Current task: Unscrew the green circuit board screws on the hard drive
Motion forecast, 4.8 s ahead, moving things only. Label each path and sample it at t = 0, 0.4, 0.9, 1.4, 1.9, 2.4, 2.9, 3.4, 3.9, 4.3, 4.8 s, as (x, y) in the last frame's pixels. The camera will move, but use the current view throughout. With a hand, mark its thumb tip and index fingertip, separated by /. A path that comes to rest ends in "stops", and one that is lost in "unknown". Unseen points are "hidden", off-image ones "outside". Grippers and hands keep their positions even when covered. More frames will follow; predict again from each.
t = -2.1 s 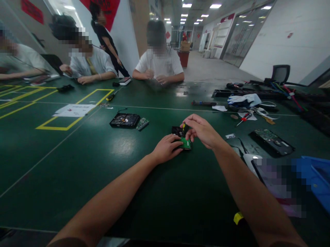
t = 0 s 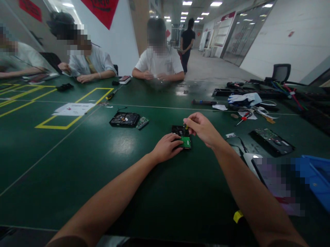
black and yellow screwdriver: (187, 128) (188, 127) (187, 126) (189, 125) (190, 123) (191, 125) (191, 125) (188, 126) (192, 123) stops
right hand: (185, 119)/(187, 120) (189, 117)/(184, 118) (189, 120)/(184, 119) (191, 124)/(185, 119) (187, 122)/(188, 117) (187, 122)/(191, 121) (189, 127)/(187, 120) (186, 126)/(184, 121) (188, 122)/(189, 116) stops

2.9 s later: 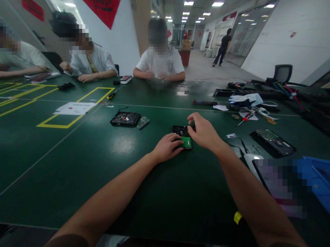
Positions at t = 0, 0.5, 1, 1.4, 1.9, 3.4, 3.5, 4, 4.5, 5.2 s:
right hand: (190, 127)/(188, 120) (187, 126)/(185, 121) (189, 122)/(190, 116) (188, 123)/(190, 118) (187, 123)/(187, 119) (191, 122)/(185, 112) (190, 122)/(185, 113) (190, 123)/(185, 115) (187, 121)/(188, 117) (189, 123)/(184, 115)

